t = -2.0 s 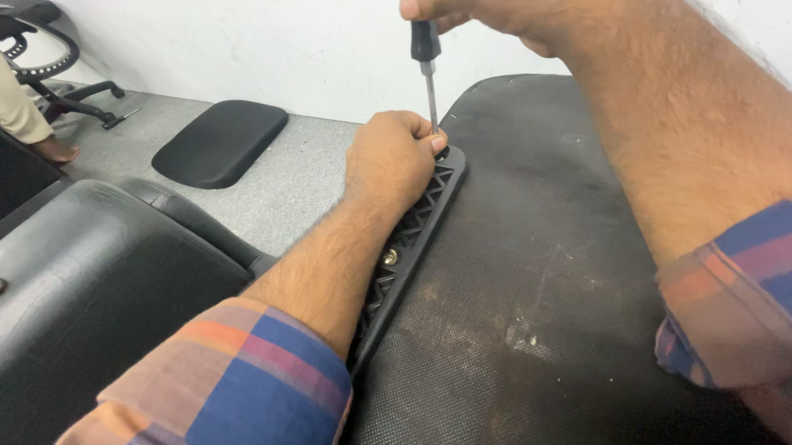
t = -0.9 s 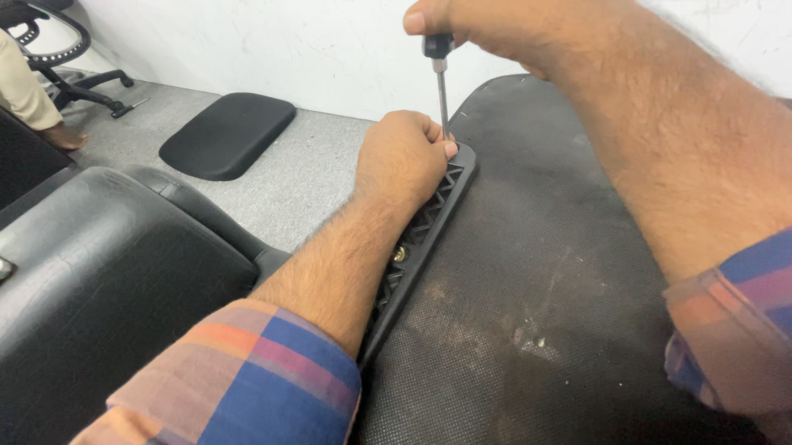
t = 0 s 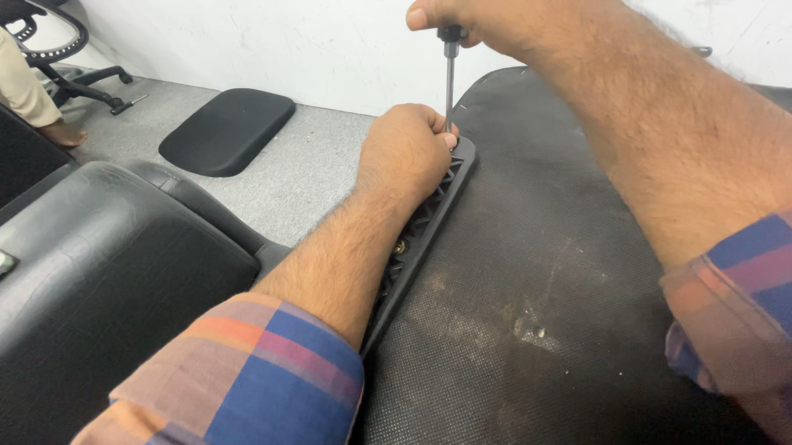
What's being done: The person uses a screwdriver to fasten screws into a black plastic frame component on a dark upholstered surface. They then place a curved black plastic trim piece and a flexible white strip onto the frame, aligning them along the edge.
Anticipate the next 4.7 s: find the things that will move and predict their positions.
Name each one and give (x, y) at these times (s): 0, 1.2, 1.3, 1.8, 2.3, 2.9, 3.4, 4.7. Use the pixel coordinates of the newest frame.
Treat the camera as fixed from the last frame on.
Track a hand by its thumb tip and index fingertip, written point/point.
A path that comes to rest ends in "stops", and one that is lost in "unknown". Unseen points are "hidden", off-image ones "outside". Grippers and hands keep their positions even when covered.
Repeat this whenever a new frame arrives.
black-handled screwdriver: (452, 51) (446, 55) (452, 56) (440, 49) (438, 52) (449, 43) (450, 57) (668, 168)
left hand: (453, 138)/(449, 149) (455, 143)/(448, 141) (459, 144)/(441, 131) (475, 152)/(407, 122) (493, 170)/(404, 117) (469, 132)/(417, 98) (465, 110)/(469, 117) (489, 170)/(432, 141)
right hand: (414, 16)/(439, 17) (424, 6)/(454, 16) (429, 0)/(456, 9) (432, 3)/(452, 6) (409, 4)/(423, 18) outside outside/(438, 4) (623, 106)/(664, 66)

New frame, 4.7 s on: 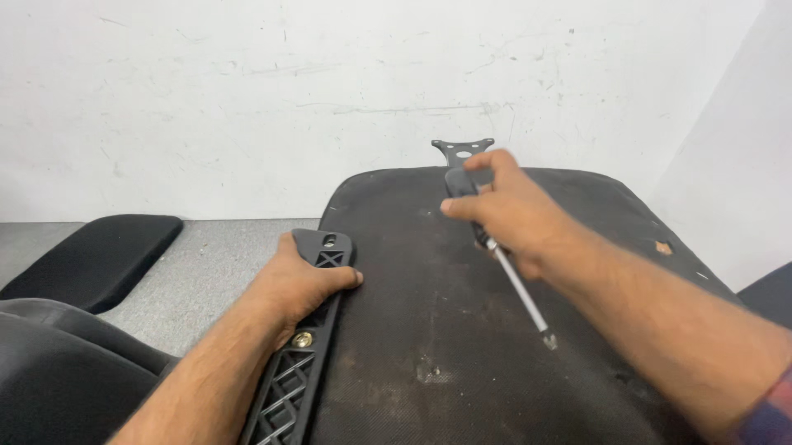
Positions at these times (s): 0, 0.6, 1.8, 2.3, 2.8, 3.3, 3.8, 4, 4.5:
black-handled screwdriver: (493, 245) (362, 299) (450, 202) stops
left hand: (357, 271)/(305, 249) (341, 246)/(320, 243) outside outside outside outside outside outside (755, 74)/(776, 97)
right hand: (445, 206)/(469, 169) (369, 269)/(381, 256) outside outside outside outside outside outside outside

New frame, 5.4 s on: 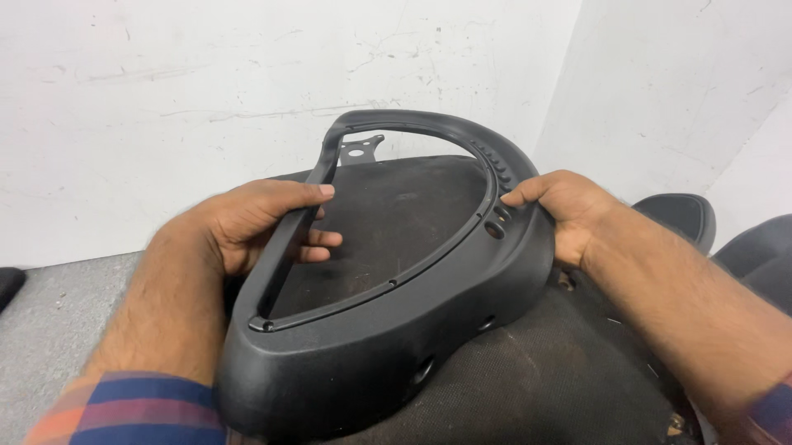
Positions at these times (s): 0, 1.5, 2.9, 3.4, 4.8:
curved black plastic armrest frame with holes: (396, 266) (402, 241) (369, 238) stops
curved flexible white trim strip: outside outside outside (751, 425) (544, 152)
left hand: (330, 190)/(327, 212) (478, 259)/(453, 246) (700, 281)/(724, 251) (712, 254)/(749, 222) (437, 226)/(421, 215)
right hand: (512, 193)/(498, 206) (433, 286)/(376, 331) (788, 412)/outside outside/(774, 442) (511, 150)/(496, 159)

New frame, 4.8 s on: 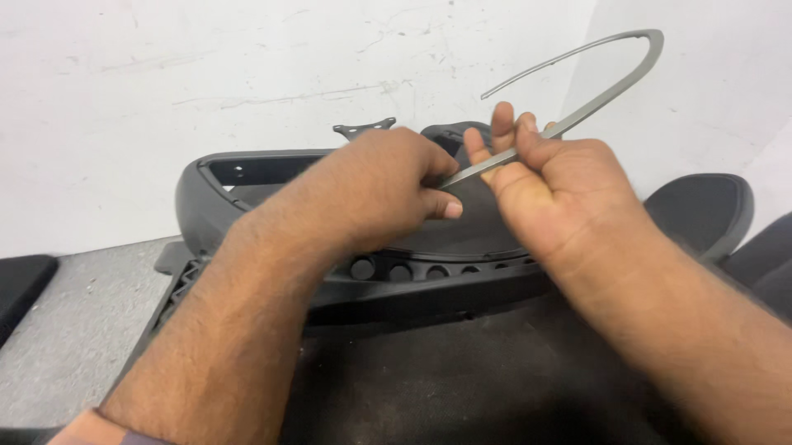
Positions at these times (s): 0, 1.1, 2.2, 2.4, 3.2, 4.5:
curved flexible white trim strip: (575, 119) (435, 221) (441, 254) (447, 261) (441, 262) (455, 263)
left hand: (461, 205)/(442, 194) (210, 182)/(247, 165) (431, 253)/(425, 246) (466, 273)/(449, 272) (451, 275)/(449, 271) (532, 199)/(528, 216)
right hand: (536, 122)/(519, 134) (532, 184)/(557, 186) (507, 180)/(510, 151) (453, 151)/(457, 139) (433, 148)/(441, 142) (482, 152)/(467, 132)

